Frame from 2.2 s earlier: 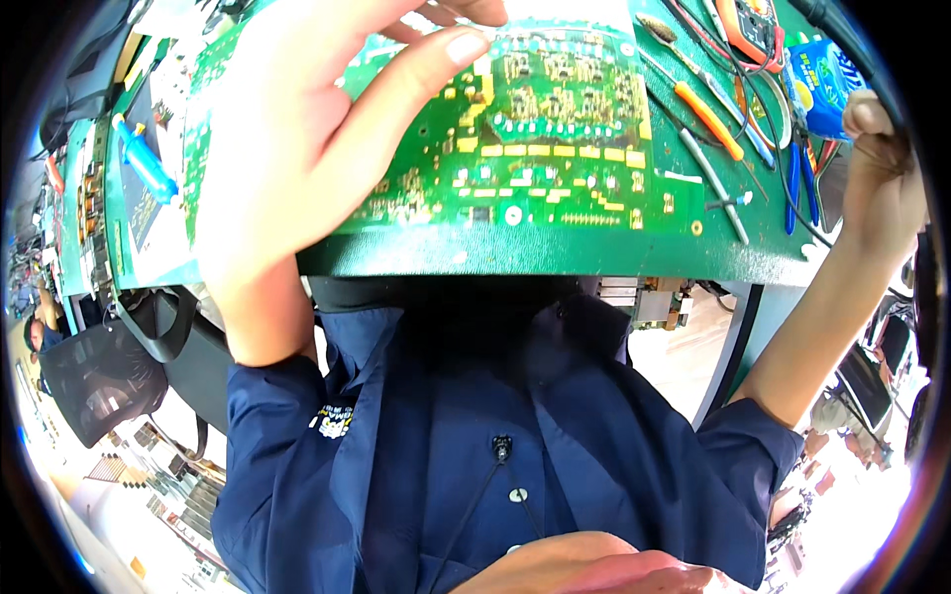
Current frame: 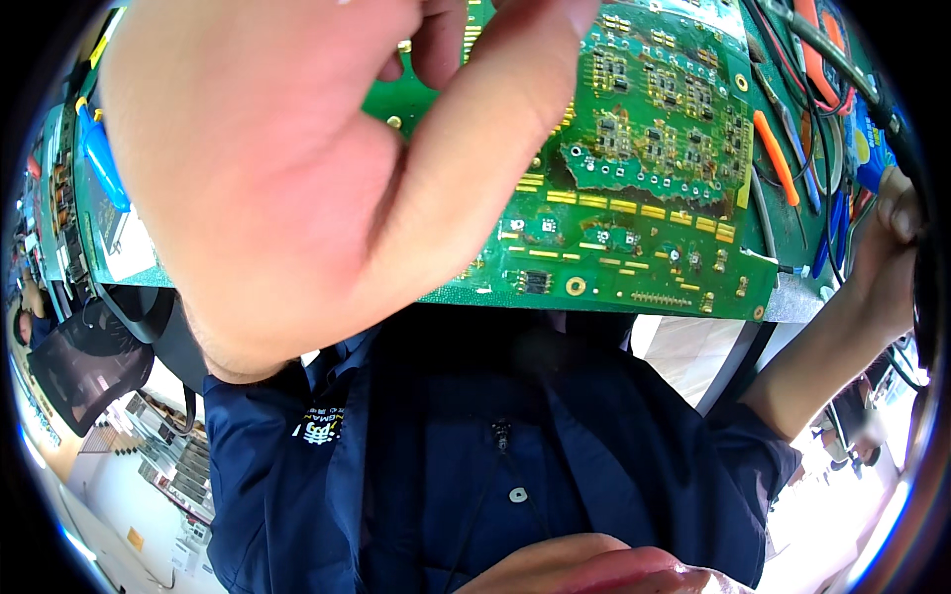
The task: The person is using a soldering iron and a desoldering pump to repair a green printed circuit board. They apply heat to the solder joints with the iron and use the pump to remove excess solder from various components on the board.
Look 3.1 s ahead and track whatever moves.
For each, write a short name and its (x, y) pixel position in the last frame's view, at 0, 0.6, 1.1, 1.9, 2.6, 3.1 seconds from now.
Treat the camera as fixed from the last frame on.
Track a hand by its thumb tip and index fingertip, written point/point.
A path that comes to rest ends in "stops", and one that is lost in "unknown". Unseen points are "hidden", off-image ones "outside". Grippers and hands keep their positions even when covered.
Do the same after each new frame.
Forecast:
soldering iron with black handle: hidden (886, 134) (888, 155) hidden (863, 229) (847, 241)
silver solder wire: hidden (677, 49) (685, 56) (698, 43) (761, 91) (728, 83)
left hand: (534, 32)/(587, 10) (568, 23)/(632, 15) (553, 43)/(622, 24) (600, 21)/(643, 7) outside (690, 43)/(698, 26)

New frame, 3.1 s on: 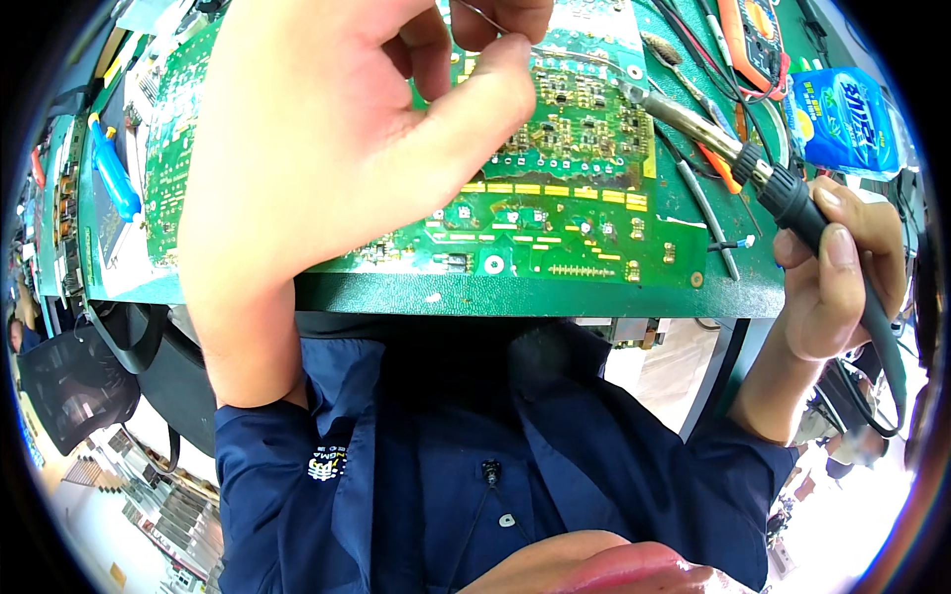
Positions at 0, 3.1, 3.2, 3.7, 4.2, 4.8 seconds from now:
soldering iron with black handle: (779, 190) (787, 169) (789, 165) stops
right hand: (841, 236)/(825, 193) (861, 216)/(820, 158) (863, 209)/(819, 155) (866, 200)/(821, 151) (861, 206)/(819, 158) (860, 200)/(816, 160)

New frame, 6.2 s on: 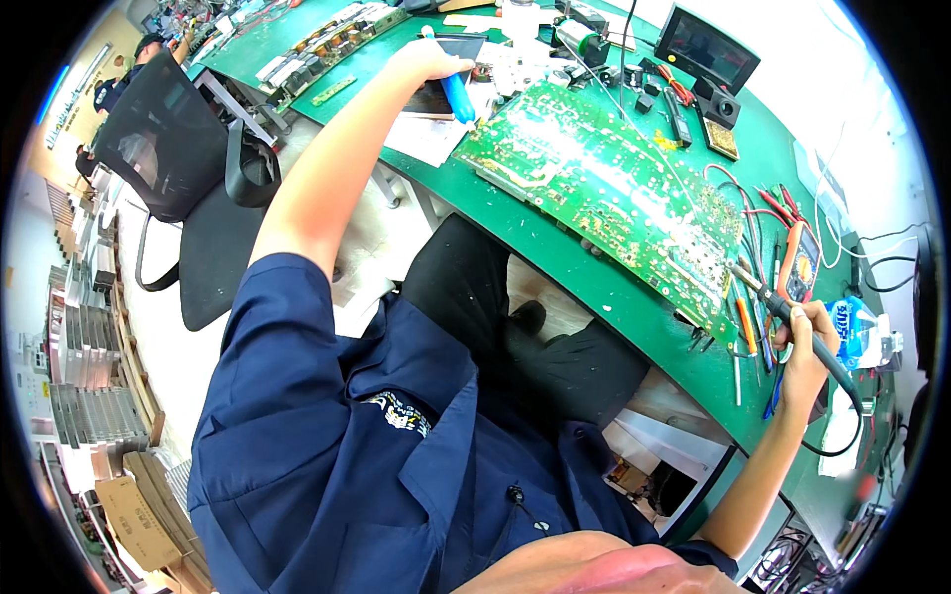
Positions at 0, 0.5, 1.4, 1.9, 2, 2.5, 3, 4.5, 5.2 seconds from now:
soldering iron with black handle: (777, 304) (781, 305) (775, 301) (775, 298) (775, 296) (776, 298) (776, 300) (806, 316) (840, 307)
blue desoldering pump: (452, 86) (399, 27) (719, 223) (725, 240) (726, 244) (724, 248) (599, 131) (626, 277) (568, 160)
left hand: (474, 64)/(435, 65) outside (715, 76)/(710, 83) (733, 93)/(724, 102) (738, 100)/(729, 111) (717, 98)/(720, 115) (528, 75)/(595, 102) (688, 352)/(693, 335) (553, 177)/(565, 139)
right hand: (800, 308)/(791, 318) (799, 307)/(789, 317) (797, 305)/(787, 314) (799, 302)/(787, 310) (798, 302)/(787, 310) (801, 303)/(787, 304) (799, 307)/(788, 311) (840, 472)/(817, 333) (847, 376)/(839, 325)

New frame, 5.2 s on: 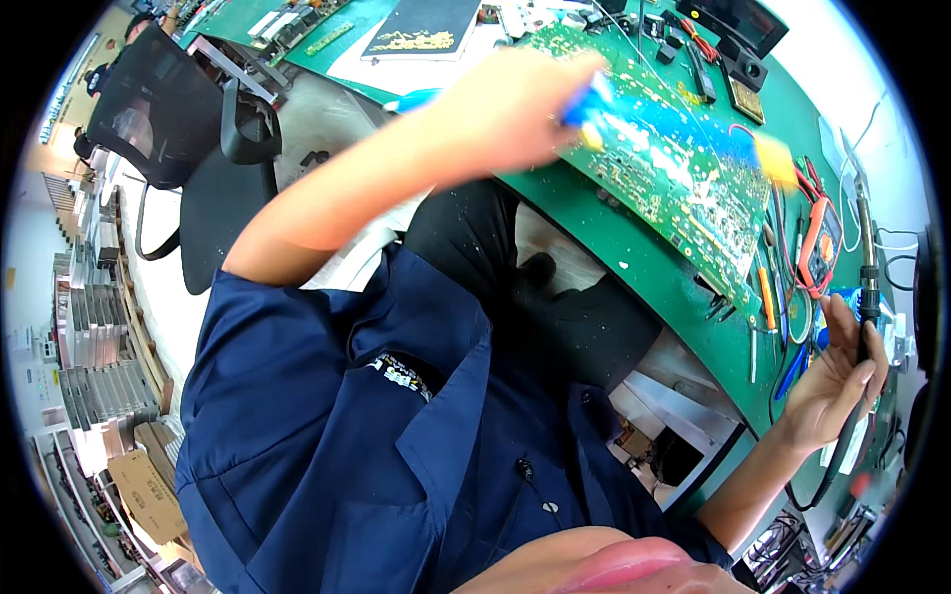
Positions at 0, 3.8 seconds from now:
soldering iron with black handle: (869, 294) (796, 293)
blue desoldering pump: (580, 101) (433, 24)
right hand: (870, 371)/(867, 313) (824, 302)/(812, 285)

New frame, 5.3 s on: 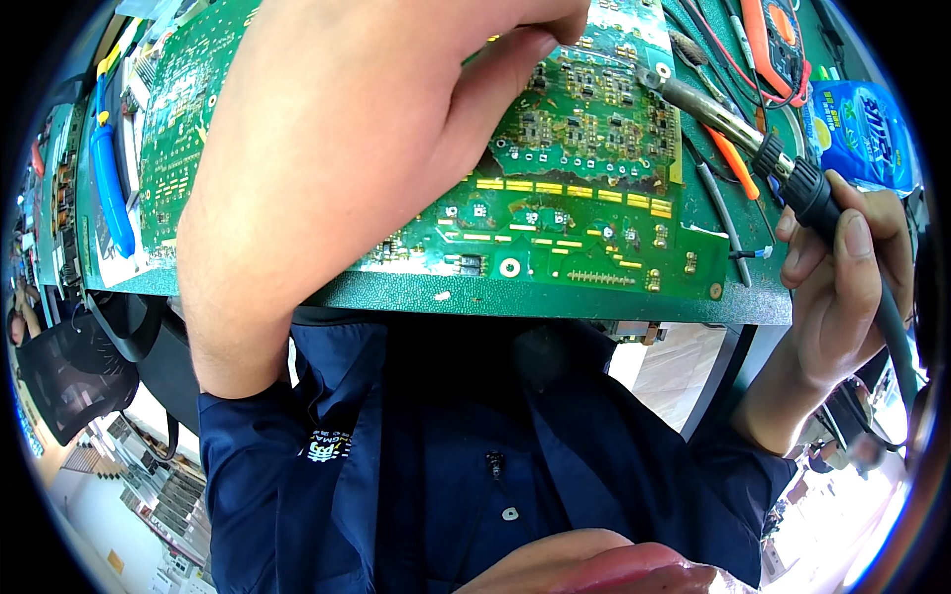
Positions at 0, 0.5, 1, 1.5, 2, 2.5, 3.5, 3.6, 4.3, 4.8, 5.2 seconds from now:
soldering iron with black handle: (796, 181) (794, 178) (792, 179) (790, 149) (787, 143) (788, 146) (798, 167) (795, 169) (796, 179) (787, 169) (787, 169)
blue desoldering pump: (109, 171) (109, 171) (109, 171) (109, 171) (124, 152) (95, 166) (115, 318) (117, 317) (130, 283) (83, 177) hidden
silver solder wire: hidden hidden (589, 45) outside (434, 57) stops
right hand: (857, 215)/(824, 161) (856, 217)/(825, 163) (849, 210)/(820, 173) (824, 152)/(804, 146) (831, 152)/(807, 152) (824, 154)/(800, 155) (856, 186)/(822, 163) (855, 191)/(821, 166) (858, 217)/(826, 176) (840, 187)/(819, 168) (838, 186)/(814, 169)

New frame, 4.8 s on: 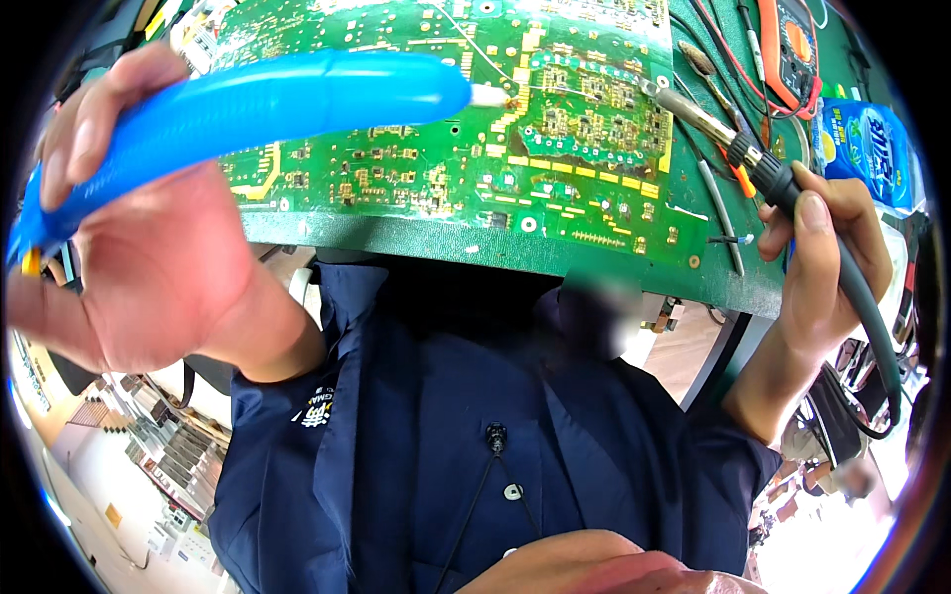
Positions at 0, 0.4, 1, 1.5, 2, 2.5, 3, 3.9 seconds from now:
soldering iron with black handle: (765, 171) (764, 170) (769, 156) (768, 155) (766, 144) (768, 143) (829, 158) (850, 155)
blue desoldering pump: (201, 119) (370, 29) (561, 73) (570, 78) (652, 135) (612, 99) (123, 153) (442, 242)
right hand: (811, 190)/(796, 173) (807, 188)/(791, 173) (813, 172)/(790, 161) (812, 175)/(790, 162) (814, 164)/(780, 135) (816, 162)/(783, 132) (878, 205)/(849, 142) (889, 411)/(843, 174)

